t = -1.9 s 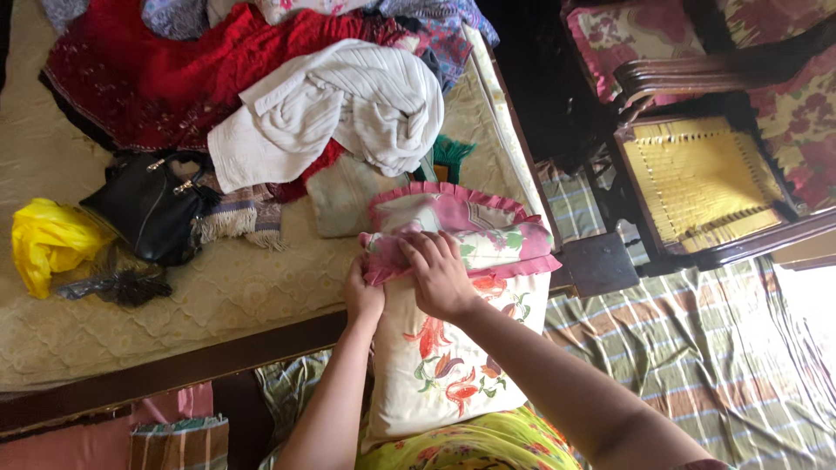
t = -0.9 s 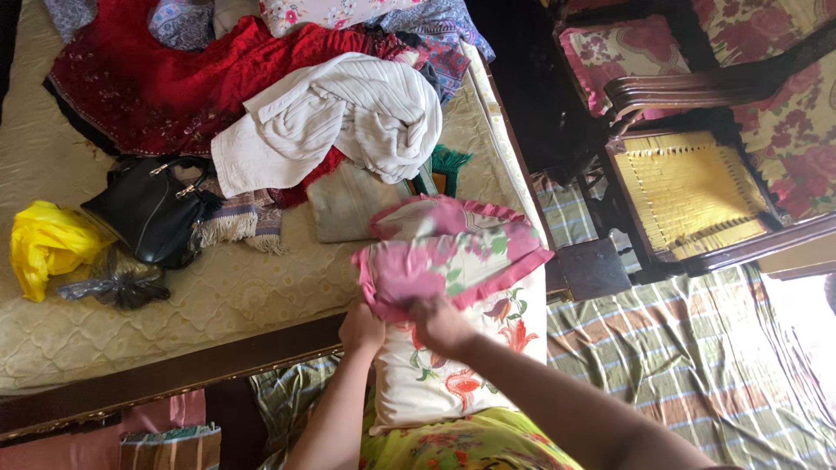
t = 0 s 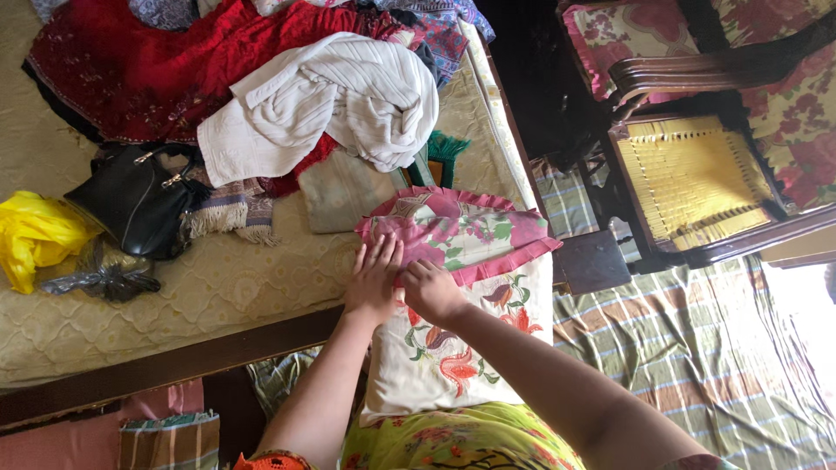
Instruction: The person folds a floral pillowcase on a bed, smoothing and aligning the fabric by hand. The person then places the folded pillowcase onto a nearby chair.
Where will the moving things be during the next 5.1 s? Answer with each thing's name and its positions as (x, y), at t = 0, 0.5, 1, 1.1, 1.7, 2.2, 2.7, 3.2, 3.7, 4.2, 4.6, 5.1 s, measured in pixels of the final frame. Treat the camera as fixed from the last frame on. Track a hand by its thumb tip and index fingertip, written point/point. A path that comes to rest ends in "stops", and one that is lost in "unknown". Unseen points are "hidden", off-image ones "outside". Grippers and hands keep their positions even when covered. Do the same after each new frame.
pink ruffled floral pillowcase: (455, 235) (447, 236) (450, 233) (449, 231) (444, 227) (429, 222) (410, 220) (409, 243) (435, 256) (440, 247) stops
cream pillow with embroidered flowers: (457, 326) (454, 319) (451, 315) (453, 313) (457, 305) (449, 305) (422, 318) (418, 336) (420, 330) (427, 323) (430, 323) (436, 322)
left hand: (404, 285)/(400, 237) (387, 273)/(398, 241) (402, 267)/(405, 232) (421, 266)/(433, 229) (472, 264)/(473, 232) (468, 248)/(445, 203) (399, 233)/(393, 210) (403, 263)/(410, 233) (412, 296)/(435, 278) (434, 288)/(437, 273) (408, 265)/(425, 243) (370, 250)/(371, 230)
right hand: (408, 292)/(405, 282) (498, 237)/(505, 208) (492, 267)/(496, 238) (490, 263)/(493, 232) (523, 234)/(541, 201) (503, 222)/(503, 209) (448, 222)/(455, 206) (473, 270)/(469, 255) (487, 325)/(488, 320) (476, 277)/(475, 255) (482, 289)/(472, 259) (482, 276)/(474, 252)

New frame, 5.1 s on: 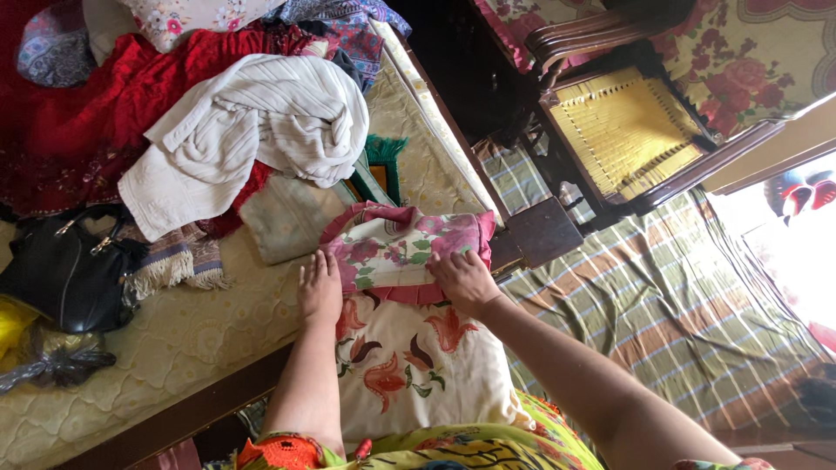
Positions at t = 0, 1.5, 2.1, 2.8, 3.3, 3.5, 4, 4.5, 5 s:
pink ruffled floral pillowcase: (405, 253) (402, 230) (393, 209) (417, 246) (419, 246) (420, 247) (422, 248) (418, 247) (409, 250)
cream pillow with embroidered flowers: (411, 333) (412, 329) (424, 330) (429, 351) (430, 348) (430, 351) (430, 349) (427, 351) (420, 353)
left hand: (330, 274)/(327, 252) (428, 270)/(391, 231) (322, 285)/(347, 254) (347, 325)/(340, 311) (363, 306)/(324, 290) (386, 304)/(365, 278) (380, 307)/(372, 293) (365, 292)/(363, 280) (334, 289)/(334, 275)
right hand: (447, 277)/(433, 255) (436, 258)/(456, 213) (334, 305)/(337, 244) (401, 308)/(390, 276) (416, 290)/(405, 279) (418, 285)/(411, 278) (413, 300)/(406, 280) (409, 298)/(405, 291) (407, 294)/(404, 284)

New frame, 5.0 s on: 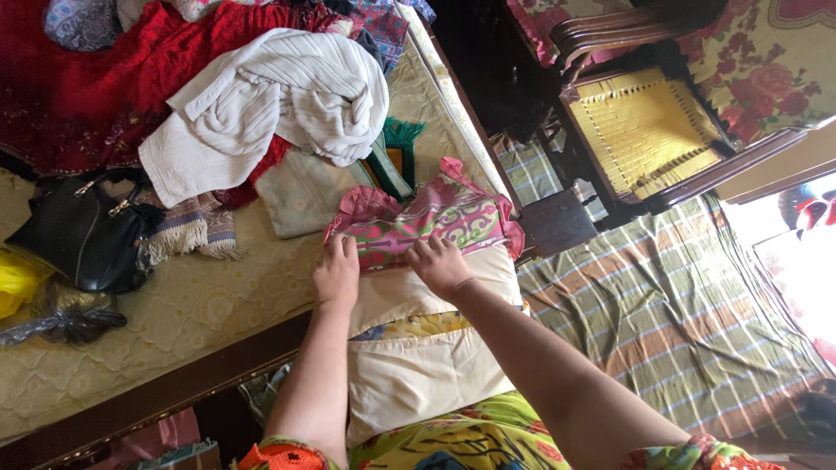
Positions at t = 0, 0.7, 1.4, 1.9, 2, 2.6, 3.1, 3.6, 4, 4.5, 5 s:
pink ruffled floral pillowcase: (422, 222) (401, 248) (403, 238) (383, 243) (385, 242) (390, 247) (383, 243) (387, 244) (387, 244) (385, 260) (385, 251)
cream pillow with embroidered flowers: (426, 321) (427, 324) (422, 319) (394, 327) (394, 327) (388, 330) (393, 320) stops
left hand: (347, 255)/(348, 242) (351, 328)/(344, 296) (348, 298)/(345, 267) (444, 293)/(404, 245) (442, 296)/(403, 249) (441, 297)/(407, 250) (423, 290)/(403, 263) (389, 287)/(389, 268) (327, 273)/(324, 244) (331, 308)/(324, 278) (319, 292)/(300, 269)
right hand: (418, 263)/(415, 253) (419, 299)/(415, 290) (487, 233)/(492, 227) (466, 250)/(474, 248) (477, 252)/(480, 253) (479, 306)/(480, 308) (448, 268)/(441, 252) (414, 279)/(411, 249) (422, 284)/(411, 256) (428, 313)/(418, 285) (426, 300)/(414, 273)

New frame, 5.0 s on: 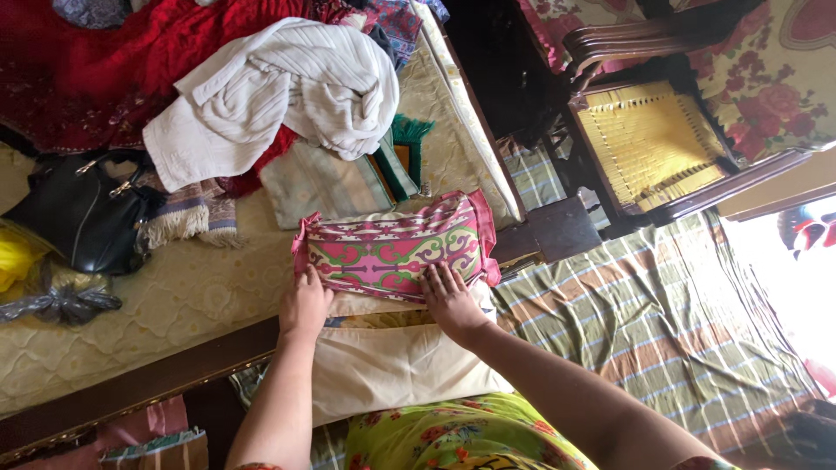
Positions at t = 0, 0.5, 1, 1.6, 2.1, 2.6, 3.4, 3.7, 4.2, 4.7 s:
pink ruffled floral pillowcase: (396, 251) (405, 247) (395, 179) (499, 276) (504, 275) (503, 261) (482, 225) (479, 217) (483, 236) (480, 222)
cream pillow with embroidered flowers: (398, 320) (402, 324) (316, 318) (359, 321) (379, 310) (379, 303) (378, 287) (375, 278) (378, 284) (369, 279)
left hand: (326, 287)/(308, 264) (347, 297)/(322, 275) (366, 271)/(347, 220) (413, 293)/(404, 228) (416, 280)/(399, 211) (407, 270)/(349, 185) (423, 285)/(376, 191) (412, 272)/(379, 206) (361, 234)/(361, 172) (347, 299)/(301, 221)
right hand: (435, 301)/(424, 274) (428, 304)/(400, 269) (391, 282)/(396, 225) (440, 244)/(460, 251) (442, 239)/(447, 219) (409, 235)/(412, 230) (428, 271)/(457, 246) (419, 249)/(443, 232) (376, 281)/(389, 271) (409, 245)/(423, 238)

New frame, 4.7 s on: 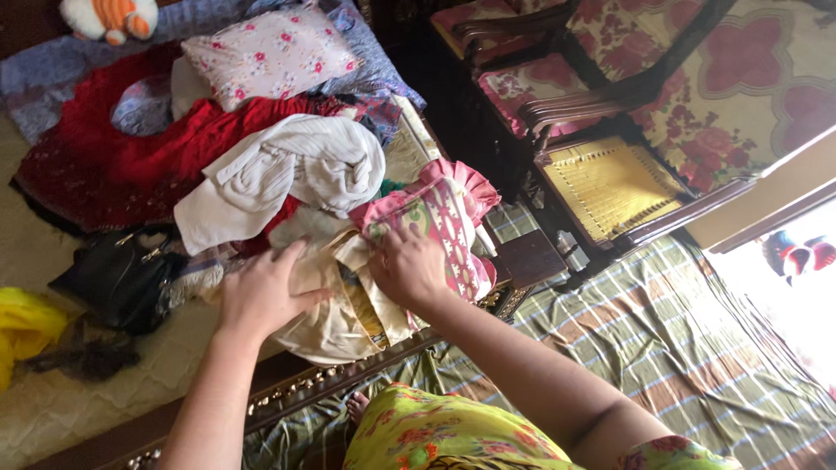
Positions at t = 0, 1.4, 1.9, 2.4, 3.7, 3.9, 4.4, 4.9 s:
pink ruffled floral pillowcase: (431, 232) (421, 249) (387, 238) (403, 281) stops
cream pillow with embroidered flowers: (350, 283) (348, 292) (385, 302) (408, 346) stops
left hand: (333, 299)/(299, 244) (327, 287)/(307, 271) (315, 314)/(316, 334) (337, 364)/(307, 374) (373, 336)/(373, 305) (375, 336)/(373, 304) (379, 334)/(377, 311) (377, 328)/(379, 320)
right hand: (378, 252)/(390, 249) (325, 268)/(328, 254) (380, 294)/(381, 259) (412, 334)/(406, 317) (428, 320)/(422, 306) (431, 318)/(425, 303) (434, 317)/(435, 310) (444, 310)/(440, 297)

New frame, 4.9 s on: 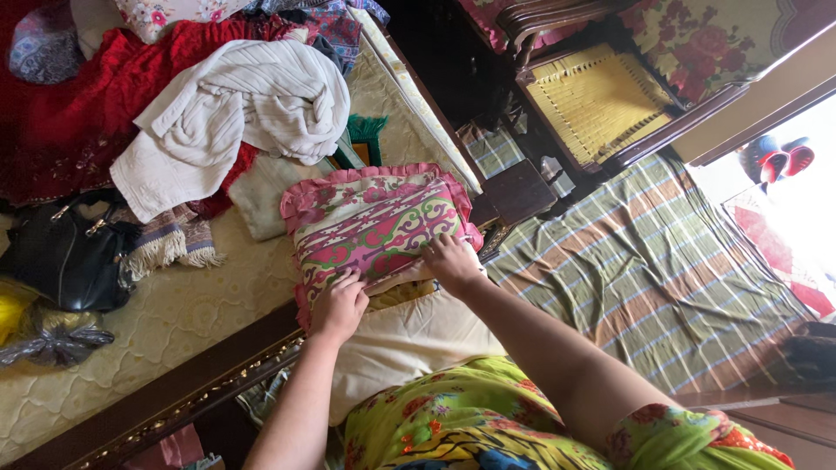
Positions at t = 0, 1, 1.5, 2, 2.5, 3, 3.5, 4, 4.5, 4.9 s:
pink ruffled floral pillowcase: (379, 234) (355, 245) (367, 260) (370, 247) (368, 220) (350, 163) (335, 183) (307, 183) (326, 211) (386, 191)
cream pillow with embroidered flowers: (395, 298) (380, 299) (377, 312) (383, 300) (389, 290) (376, 293) (378, 300) (358, 281) (369, 279) (407, 279)
left hand: (361, 289)/(362, 281) (373, 282)/(364, 249) (378, 316)/(379, 280) (391, 299)/(388, 264) (379, 252)/(365, 212) (317, 222)/(305, 186) (322, 246)/(300, 208) (337, 244)/(273, 210) (334, 241)/(319, 209) (394, 251)/(362, 198)
right hand: (431, 262)/(425, 248) (399, 242)/(392, 212) (421, 301)/(405, 271) (430, 271)/(451, 220) (406, 231)/(420, 182) (373, 231)/(357, 198) (359, 225)/(353, 218) (331, 228)/(313, 220) (373, 287)/(356, 281) (369, 251)/(407, 170)

